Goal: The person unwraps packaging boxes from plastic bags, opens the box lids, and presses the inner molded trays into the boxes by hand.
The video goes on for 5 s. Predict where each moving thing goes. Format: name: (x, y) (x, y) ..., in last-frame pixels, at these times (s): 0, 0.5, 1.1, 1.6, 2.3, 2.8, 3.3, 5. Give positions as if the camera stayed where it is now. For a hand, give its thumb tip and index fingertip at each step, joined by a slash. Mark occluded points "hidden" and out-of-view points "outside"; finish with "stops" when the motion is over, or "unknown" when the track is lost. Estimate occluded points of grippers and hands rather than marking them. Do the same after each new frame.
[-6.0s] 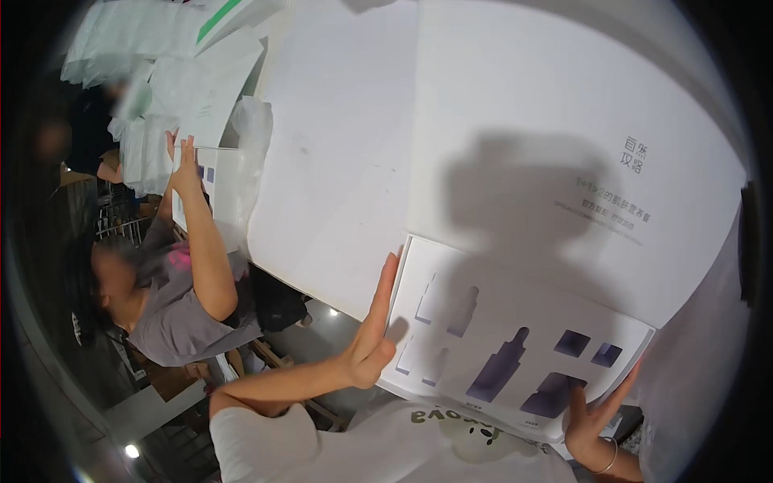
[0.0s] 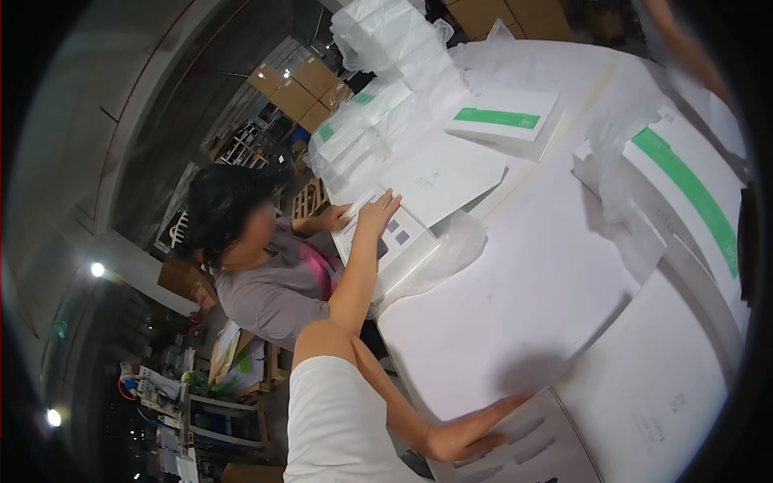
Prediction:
white hinged gift box with molded tray: hidden hidden (585, 466) outside outside (584, 482) outside outside

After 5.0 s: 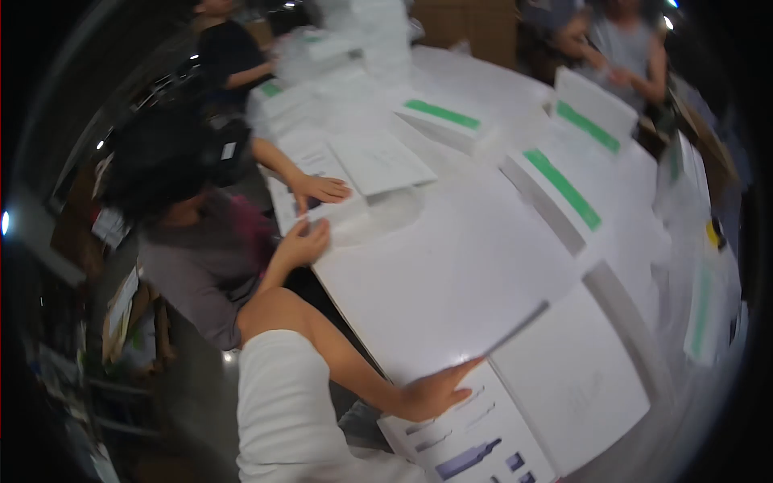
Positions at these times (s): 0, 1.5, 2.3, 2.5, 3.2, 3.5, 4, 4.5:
white hinged gift box with molded tray: (525, 417) (526, 395) (527, 398) (537, 402) stops
left hand: (471, 391)/(480, 356) (455, 317)/(476, 315) (476, 312)/(485, 326) (491, 316)/(503, 334) (454, 342)/(481, 342) (456, 373)/(465, 343) (457, 390)/(460, 350) (464, 390)/(473, 347)
right hand: (531, 482)/(557, 478) outside/(545, 473) outside/(542, 477) outside/(550, 472) outside/(543, 474) stops

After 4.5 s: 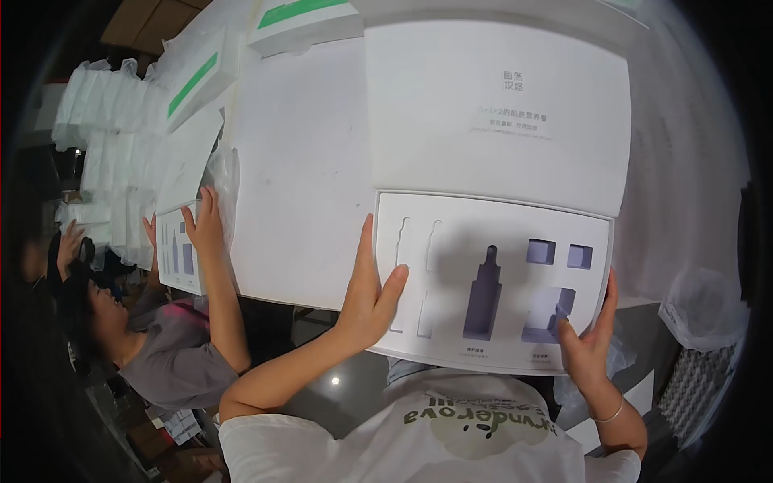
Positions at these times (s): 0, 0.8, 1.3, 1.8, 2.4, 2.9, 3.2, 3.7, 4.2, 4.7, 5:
white hinged gift box with molded tray: (499, 199) (509, 184) (508, 182) (518, 184) (531, 190) (534, 193) (534, 194) (532, 141) (528, 131) stops
left hand: (405, 269)/(369, 219) (460, 284)/(399, 201) (464, 268)/(394, 201) (461, 271)/(404, 208) (460, 270)/(407, 204) (460, 266)/(413, 200) (465, 270)/(411, 202) (476, 221)/(410, 146) (480, 211)/(401, 137) (477, 212)/(403, 141) (492, 218)/(409, 139)
right hand: (565, 326)/(605, 266) (556, 331)/(603, 281) (552, 332)/(603, 282) (566, 330)/(603, 282) (611, 240)/(617, 208) (628, 223)/(620, 250) (611, 236)/(618, 231) (591, 210)/(618, 190) (587, 198)/(613, 181) (587, 198)/(615, 184) (595, 200)/(624, 181)

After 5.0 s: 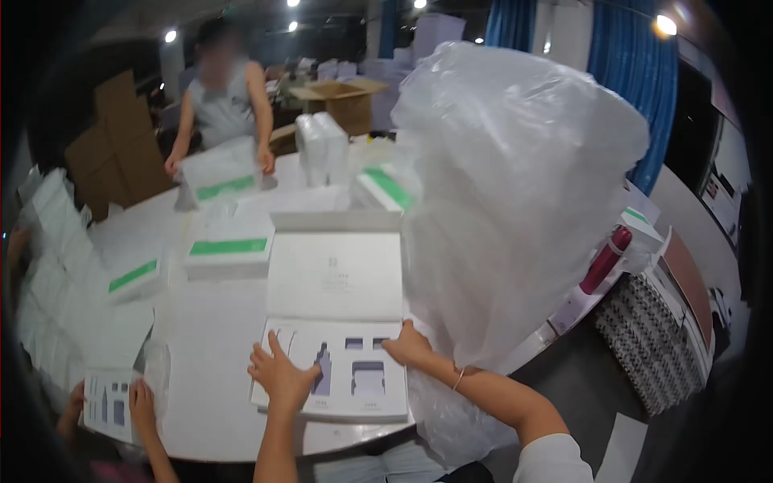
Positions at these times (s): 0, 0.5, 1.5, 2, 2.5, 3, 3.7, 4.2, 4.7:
white hinged gift box with molded tray: (335, 319) (330, 318) (330, 320) (325, 318) (312, 336) (316, 334) stops
left hand: (322, 367)/(272, 333) (313, 368)/(268, 335) (312, 369)/(272, 339) (319, 374)/(268, 348) outside/(318, 437) (317, 419)/(359, 380) (314, 434)/(361, 387) (322, 429)/(365, 387) (322, 428)/(364, 387)
right hand: (391, 341)/(415, 323) (385, 341)/(404, 326) (387, 344)/(403, 328) (384, 331)/(398, 314) (386, 329)/(392, 323) (378, 328)/(392, 321) (376, 321)/(380, 316) (373, 321)/(378, 316) (371, 317)/(378, 312)

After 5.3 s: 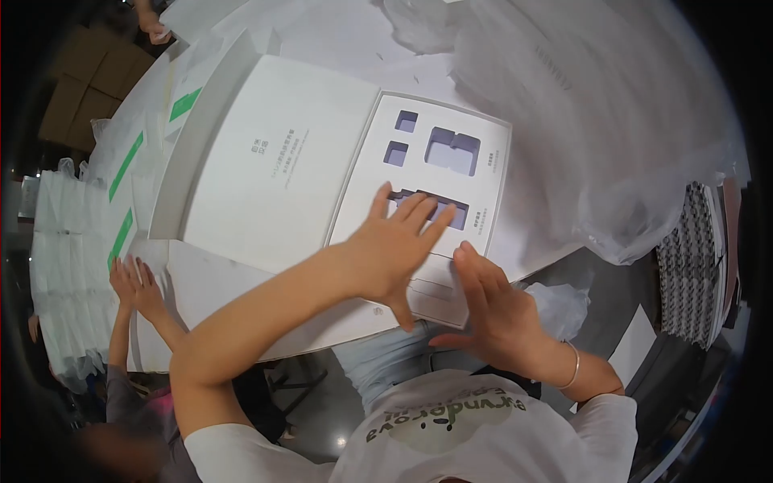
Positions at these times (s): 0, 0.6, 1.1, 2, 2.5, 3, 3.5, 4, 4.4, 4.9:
white hinged gift box with molded tray: (350, 181) (358, 166) (355, 167) (300, 141) (312, 135) (324, 133) (326, 133) (330, 130) (350, 144) (373, 119)
left hand: (403, 313)/(444, 207) (379, 311)/(429, 211) (385, 306)/(426, 218) (309, 273)/(300, 178) (223, 222)/(257, 192) (234, 187)/(271, 187) (237, 178)/(266, 190) (265, 205)/(261, 202) (294, 219)/(268, 213) (285, 205)/(276, 199)
right hand: (445, 342)/(459, 254) (426, 328)/(411, 221) (428, 310)/(411, 219) (488, 91)/(486, 81) (471, 129)/(459, 117) (492, 147)/(485, 139) (496, 151)/(491, 144) (500, 156)/(496, 142) (503, 169)/(499, 151) (487, 161)/(486, 137)

